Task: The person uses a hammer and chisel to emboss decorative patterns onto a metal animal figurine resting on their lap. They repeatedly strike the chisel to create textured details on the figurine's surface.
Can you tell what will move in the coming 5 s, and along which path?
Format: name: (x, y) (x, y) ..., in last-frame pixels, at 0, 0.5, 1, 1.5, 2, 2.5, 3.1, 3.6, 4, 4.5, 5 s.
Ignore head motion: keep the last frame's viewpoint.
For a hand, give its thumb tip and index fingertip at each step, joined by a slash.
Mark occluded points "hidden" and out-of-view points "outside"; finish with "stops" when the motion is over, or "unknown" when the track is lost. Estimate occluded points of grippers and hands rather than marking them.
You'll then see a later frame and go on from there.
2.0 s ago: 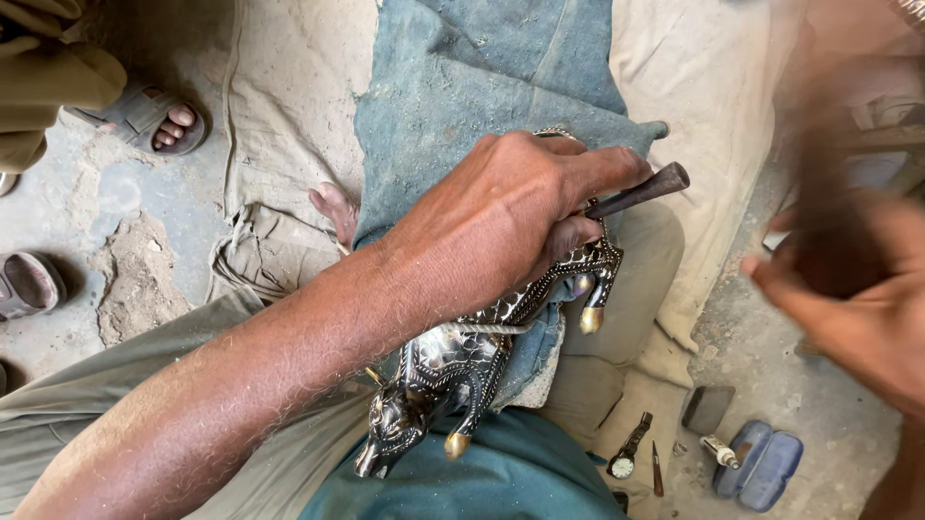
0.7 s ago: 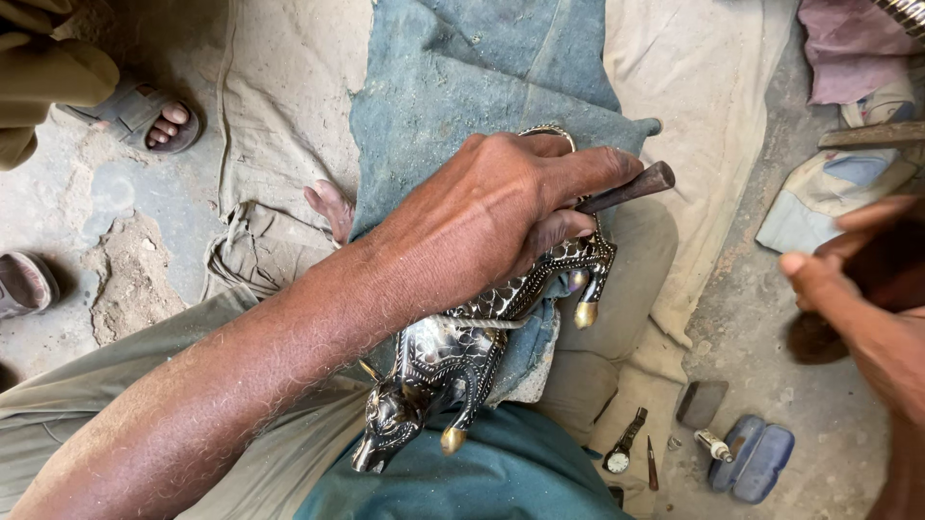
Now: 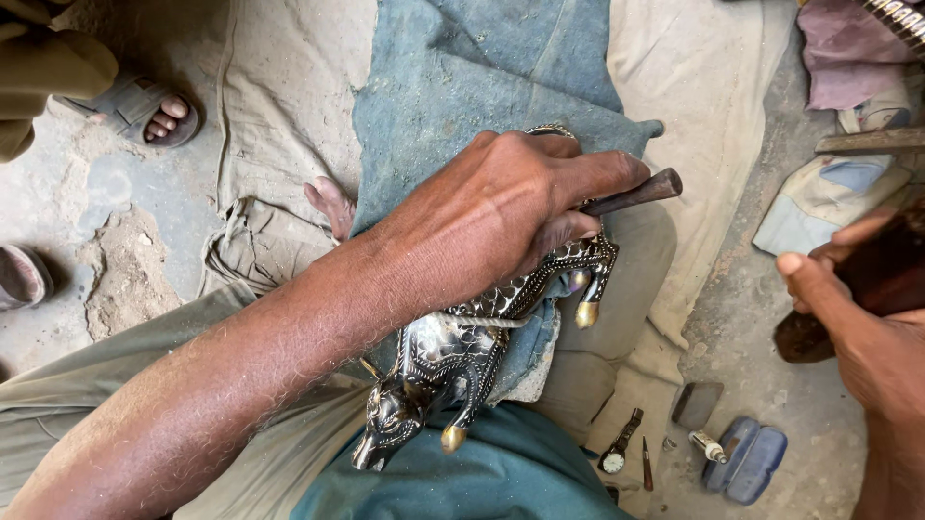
dark metal chisel: (620, 201) (607, 216) (607, 210) (613, 213) (613, 214) (617, 215) (630, 209) (381, 119) (563, 155) (581, 167) (575, 176)
wooden mallet stick: (879, 272) (769, 229) (831, 190) (884, 232) (825, 209) (875, 215) (917, 295) (668, 342) (768, 316) (878, 301) outside
left hand: (603, 232)/(637, 173) (586, 240)/(633, 182) (587, 240)/(638, 176) (595, 243)/(641, 178) (593, 244)/(642, 183) (597, 243)/(641, 182) (606, 239)/(648, 179) (433, 166)/(411, 102) (554, 208)/(549, 156) (576, 214)/(592, 143) (575, 216)/(579, 149)
right hand: (788, 266)/(823, 257) (752, 293)/(777, 275) (762, 276)/(795, 254) (763, 279)/(791, 265) (760, 298)/(789, 266) (774, 290)/(808, 267) (832, 277)/(862, 281) (622, 370)/(634, 359) (716, 357)/(734, 319) (746, 362)/(779, 337) (878, 297)/(919, 261)

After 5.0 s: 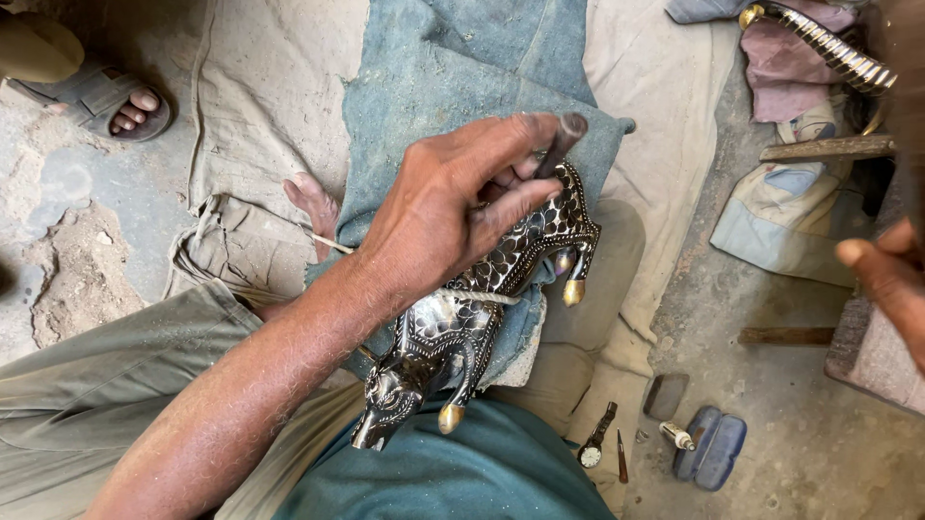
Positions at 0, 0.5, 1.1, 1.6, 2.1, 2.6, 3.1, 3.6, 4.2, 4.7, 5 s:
dark metal chisel: (554, 155) (554, 162) (570, 144) (590, 169) (602, 181) (582, 188) (590, 191) (602, 199) (615, 223) (616, 250) (612, 253)
wooden mallet stick: (908, 130) (781, 97) (891, 278) (757, 213) (813, 218) (793, 247) (837, 287) (855, 350) (777, 289) (756, 319) (832, 331)
left hand: (554, 193)/(556, 129) (552, 199)/(548, 143) (563, 188)/(571, 119) (582, 204)/(611, 147) (581, 214)/(618, 153) (571, 228)/(590, 164) (582, 226)/(601, 171) (591, 231)/(614, 176) (598, 249)/(643, 192) (562, 235)/(629, 230) (563, 241)/(621, 234)
right hand: (814, 272)/(844, 239) (806, 252)/(841, 222) (798, 253)/(841, 231) (734, 318)/(766, 279) (741, 313)/(757, 298) (723, 319)/(740, 275) (722, 360)/(758, 335) (762, 369)/(812, 325) (754, 385)/(787, 342) (745, 383)/(797, 358) (742, 369)/(784, 366)

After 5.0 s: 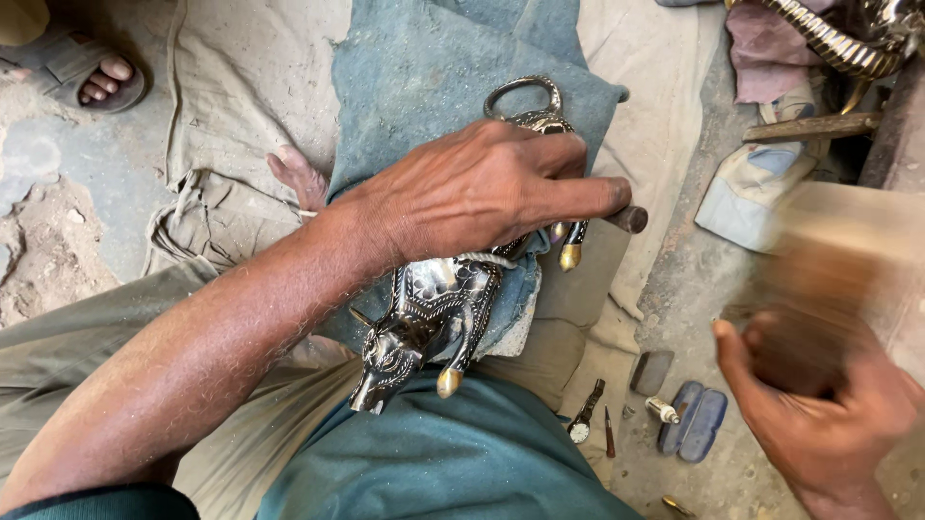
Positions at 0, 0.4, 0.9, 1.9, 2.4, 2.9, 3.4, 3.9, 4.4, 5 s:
dark metal chisel: (610, 214) (607, 194) (603, 207) (497, 107) (581, 157) (587, 166) (591, 169) (593, 171) (597, 172) (592, 161)
wooden mallet stick: (817, 296) (876, 306) (733, 275) (705, 376) (748, 278) (769, 199) (766, 203) (777, 217) (695, 200) (784, 247)
left hand: (560, 203)/(619, 194) (588, 213)/(629, 177) (567, 208)/(608, 187) (509, 143)/(497, 109) (565, 197)/(595, 128) (569, 201)/(598, 141) (576, 204)/(606, 140) (570, 208)/(606, 149) (573, 207)/(610, 144) (571, 200)/(603, 139)
right hand: (730, 337)/(770, 332) (744, 340)/(771, 332) (719, 330)/(766, 319) (578, 354)/(589, 341) (654, 318)/(671, 277) (734, 252)/(731, 238) (727, 267)/(731, 232) (721, 218)/(750, 178) (704, 255)/(712, 226) (731, 235)/(748, 210)

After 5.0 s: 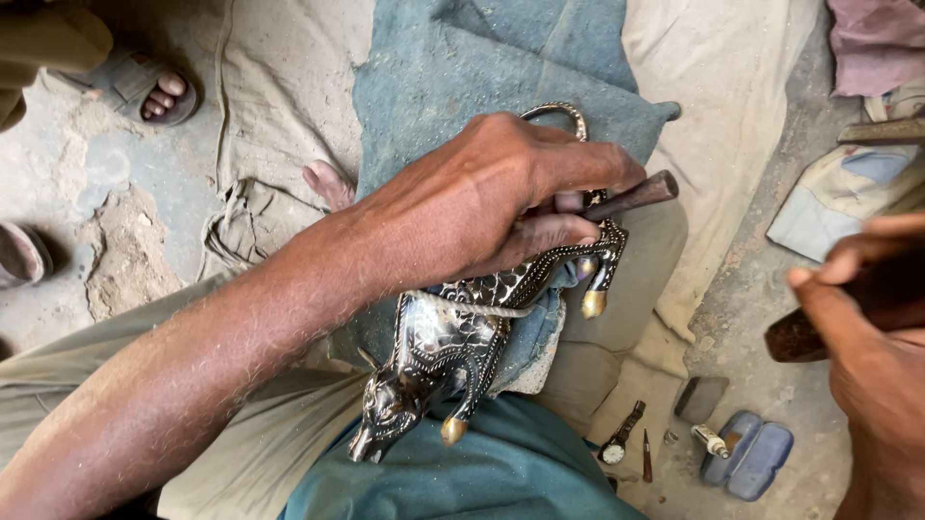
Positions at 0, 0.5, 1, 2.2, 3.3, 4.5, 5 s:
dark metal chisel: (622, 202) (613, 202) (613, 221) (622, 200) (621, 205) (614, 195) (619, 202)
wooden mallet stick: (872, 296) (913, 254) (923, 253) (906, 199) outside outside outside
right hand: (803, 274)/(828, 247) (816, 315)/(841, 301) (832, 304)/(870, 291) (838, 292)/(860, 273) (867, 273)/(910, 227) (838, 292)/(883, 262) (861, 326)/(880, 286)

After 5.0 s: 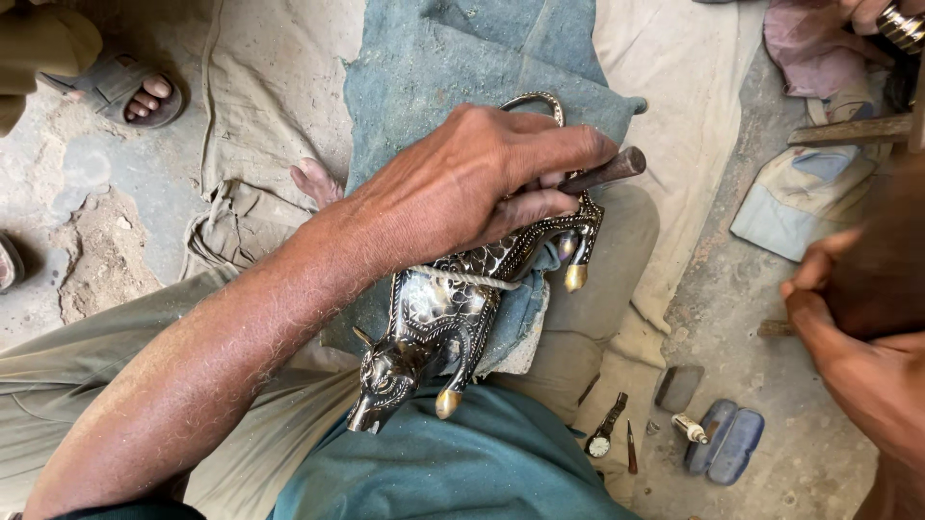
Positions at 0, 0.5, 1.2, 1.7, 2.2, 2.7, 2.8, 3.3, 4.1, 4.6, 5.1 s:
wooden mallet stick: (885, 260) (748, 203) (888, 213) (882, 238) (873, 210) (865, 187) (847, 186) (850, 278) (874, 216) (787, 189) (769, 203)
left hand: (578, 211)/(601, 148) (576, 214)/(610, 146) (587, 212)/(614, 145) (584, 214)/(619, 151) (580, 215)/(620, 154) (583, 214)/(615, 157) (582, 216)/(616, 158) (583, 208)/(622, 147) (585, 211)/(613, 154) stops
right hand: (811, 297)/(824, 260) (776, 266)/(795, 212) (773, 260)/(809, 217) (774, 259)/(810, 215) (766, 268)/(800, 212) (770, 253)/(805, 211) (782, 254)/(806, 216) (770, 244)/(825, 201) (772, 253)/(802, 221) (766, 272)/(795, 226) (778, 272)/(798, 231)

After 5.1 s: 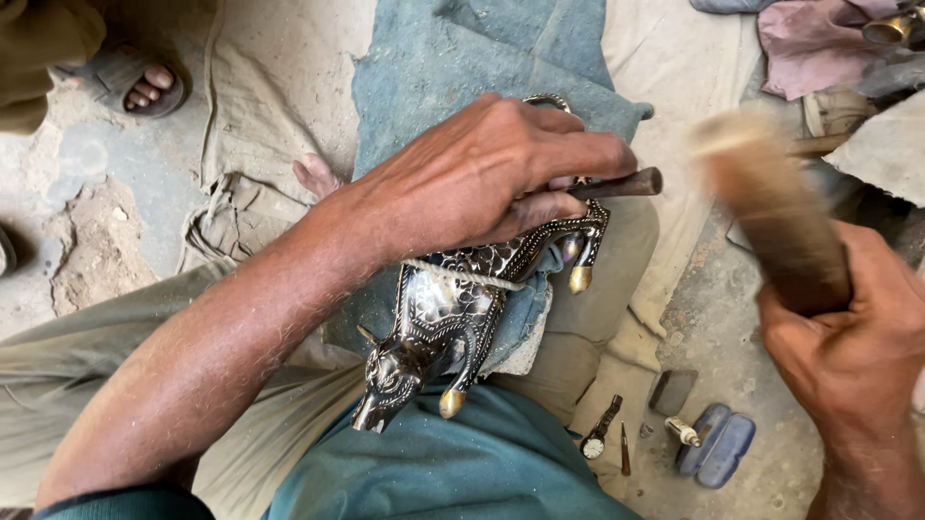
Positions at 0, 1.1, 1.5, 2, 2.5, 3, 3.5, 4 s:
dark metal chisel: (606, 188) (613, 167) (618, 149) (610, 147) (617, 159) (458, 28) (601, 146) (561, 136)
wooden mallet stick: (773, 214) (875, 278) (855, 273) (893, 240) (813, 165) (817, 286) (816, 253) (910, 106)
left hand: (596, 213)/(628, 159) (592, 207)/(625, 143) (599, 190)/(621, 125) (588, 188)/(620, 126) (584, 191)/(625, 129) (510, 45)/(489, 9) (575, 189)/(591, 140) (565, 179)/(561, 107)
right hand: (779, 282)/(801, 243) (810, 243)/(841, 216) (776, 259)/(819, 217) (816, 246)/(856, 216) (783, 244)/(827, 193) (772, 265)/(836, 233) (776, 277)/(789, 246) (835, 257)/(861, 258)

